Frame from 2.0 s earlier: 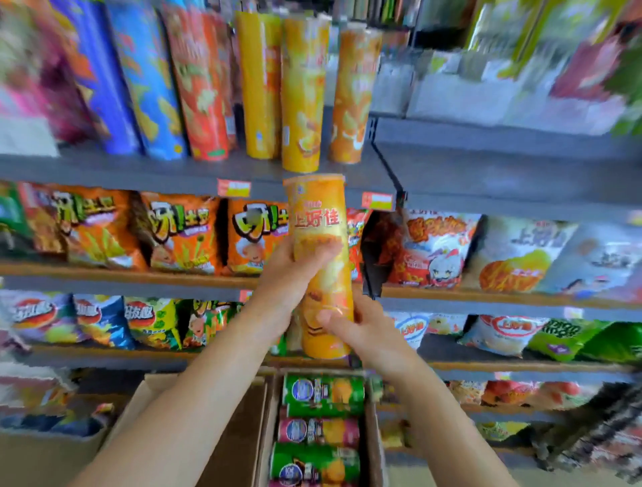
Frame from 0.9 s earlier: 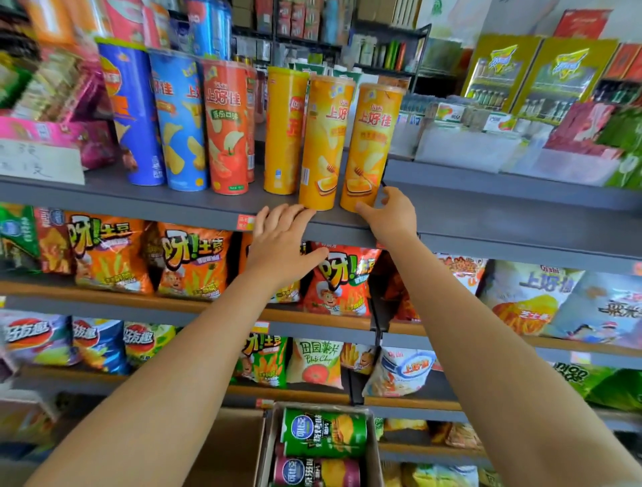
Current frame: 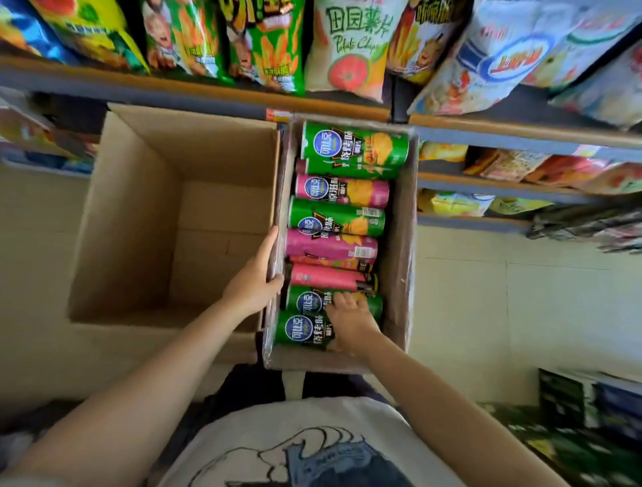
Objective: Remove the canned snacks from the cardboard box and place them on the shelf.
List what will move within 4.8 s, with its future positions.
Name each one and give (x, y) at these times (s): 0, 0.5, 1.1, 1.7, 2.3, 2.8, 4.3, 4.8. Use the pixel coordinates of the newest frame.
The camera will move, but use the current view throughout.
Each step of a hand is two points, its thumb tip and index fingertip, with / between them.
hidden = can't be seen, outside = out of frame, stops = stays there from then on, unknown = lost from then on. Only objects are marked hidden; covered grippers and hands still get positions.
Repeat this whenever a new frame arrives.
green Copico chip can: (316, 330) (325, 273) (263, 273) (378, 127) hidden hidden hidden hidden
green Copico chip can: (336, 218) (336, 218) (336, 218) hidden hidden hidden (327, 218) (321, 227)
left hand: (280, 274)/(276, 225) (318, 256)/(307, 258) (287, 255)/(273, 243) (379, 140)/(368, 115) unknown
right hand: (330, 346)/(334, 308) (320, 281)/(335, 269) (330, 325)/(344, 289) (446, 145)/(407, 145) unknown

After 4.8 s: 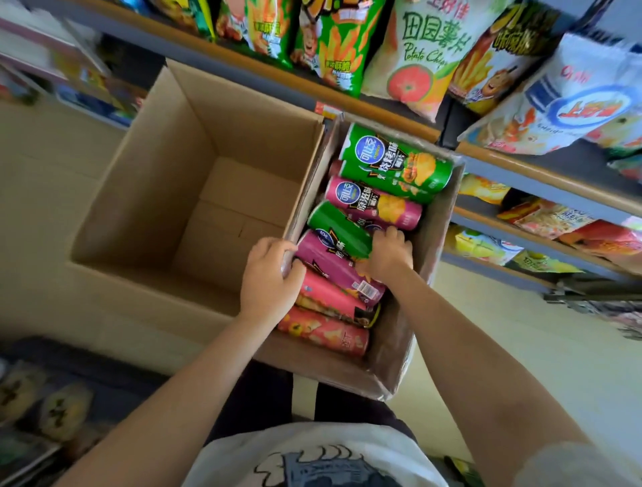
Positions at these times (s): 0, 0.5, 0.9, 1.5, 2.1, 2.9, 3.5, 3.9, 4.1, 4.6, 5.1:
green Copico chip can: (341, 232) (342, 231) (322, 224) (392, 147) hidden hidden hidden hidden hidden hidden hidden
green Copico chip can: (396, 161) (396, 161) (381, 161) (455, 108) hidden hidden hidden hidden hidden hidden hidden
green Copico chip can: (384, 185) (384, 185) (384, 185) (384, 185) (384, 185) (384, 185) (384, 185) (384, 185) (384, 185) (377, 172) (365, 189)
left hand: (296, 261)/(297, 248) (358, 220)/(351, 203) (335, 207)/(325, 201) (395, 128)/(393, 107) unknown
right hand: (355, 263)/(379, 238) (381, 224)/(379, 227) (405, 181)/(424, 147) (448, 145)/(457, 124) unknown

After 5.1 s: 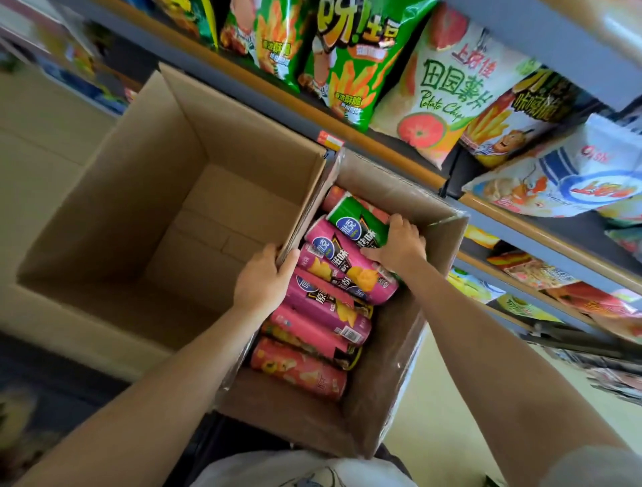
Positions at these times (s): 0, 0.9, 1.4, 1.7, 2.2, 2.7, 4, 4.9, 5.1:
green Copico chip can: (360, 226) (310, 278) (376, 219) hidden hidden hidden hidden hidden hidden
magenta Copico chip can: (351, 261) (353, 255) (463, 196) hidden hidden hidden hidden hidden hidden
magenta Copico chip can: (327, 306) (327, 306) (327, 306) hidden hidden hidden (353, 319) (313, 329) (312, 329)
left hand: (293, 248)/(280, 256) (332, 268)/(317, 252) (377, 208)/(379, 189) unknown
right hand: (361, 250)/(390, 225) (351, 288)/(378, 264) (448, 227)/(441, 226) unknown

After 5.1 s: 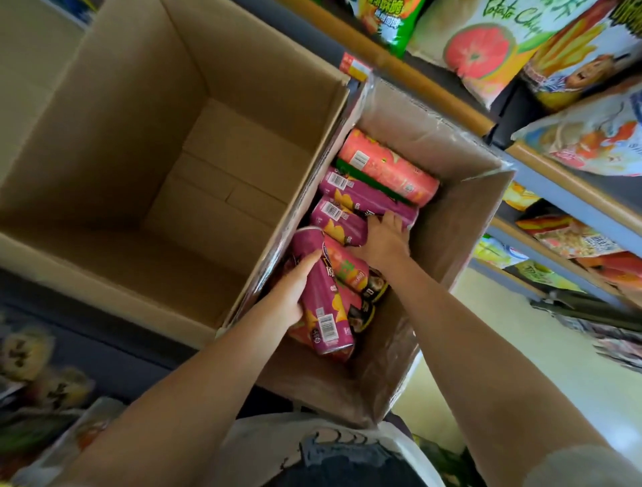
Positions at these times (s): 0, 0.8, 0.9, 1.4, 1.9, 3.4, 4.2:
magenta Copico chip can: (323, 290) (476, 257) (586, 261) hidden hidden hidden hidden
magenta Copico chip can: (342, 223) (606, 262) outside hidden hidden hidden hidden
left hand: (327, 252)/(320, 264) (459, 160)/(497, 196) (604, 133)/(570, 161) unknown
right hand: (345, 247)/(372, 215) (577, 211)/(576, 161) (641, 248)/outside unknown

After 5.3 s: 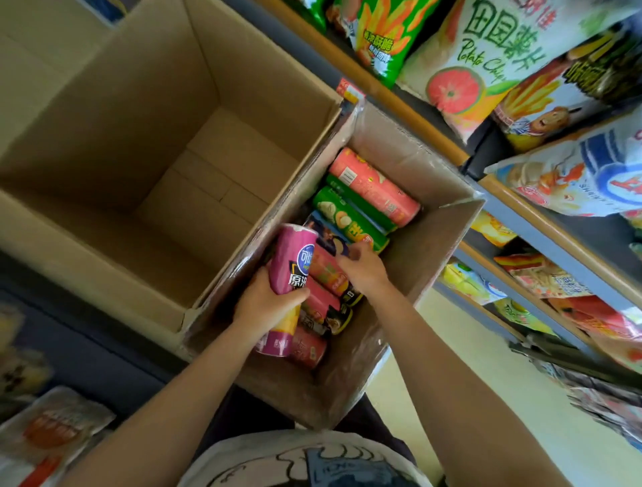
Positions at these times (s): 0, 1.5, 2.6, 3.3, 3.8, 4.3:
magenta Copico chip can: (288, 289) outside hidden hidden hidden hidden
pink Lay's can with yellow lid: (332, 273) outside hidden hidden hidden hidden
left hand: (312, 292)/(286, 273) outside unknown
right hand: (334, 255)/(344, 251) outside unknown

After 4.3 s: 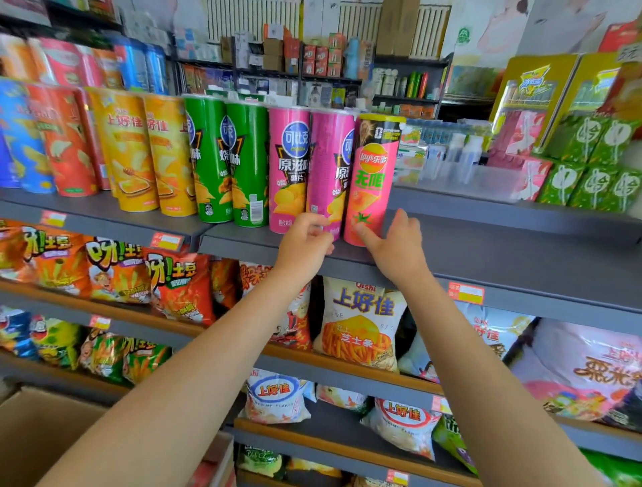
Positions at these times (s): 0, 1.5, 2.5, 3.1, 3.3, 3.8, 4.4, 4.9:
pink Lay's can with yellow lid: (371, 181) hidden hidden hidden (394, 174) stops
pink Lay's can with yellow lid: hidden outside outside outside (136, 456) (416, 362) (493, 186) (498, 179)
coral red Oishi chip can: outside outside outside (117, 456) (173, 426) (491, 286) (507, 202) (469, 189)
left hand: (324, 235)/(330, 225) outside outside (111, 480)/outside (172, 436)/(187, 456) (406, 329)/(395, 303) (453, 213)/(417, 186) (434, 234)/(406, 203)
right hand: (356, 224)/(387, 220) outside outside (180, 403)/(200, 373) (226, 352)/(256, 317) (424, 307)/(439, 276) (458, 222)/(485, 210) (431, 210)/(442, 216)

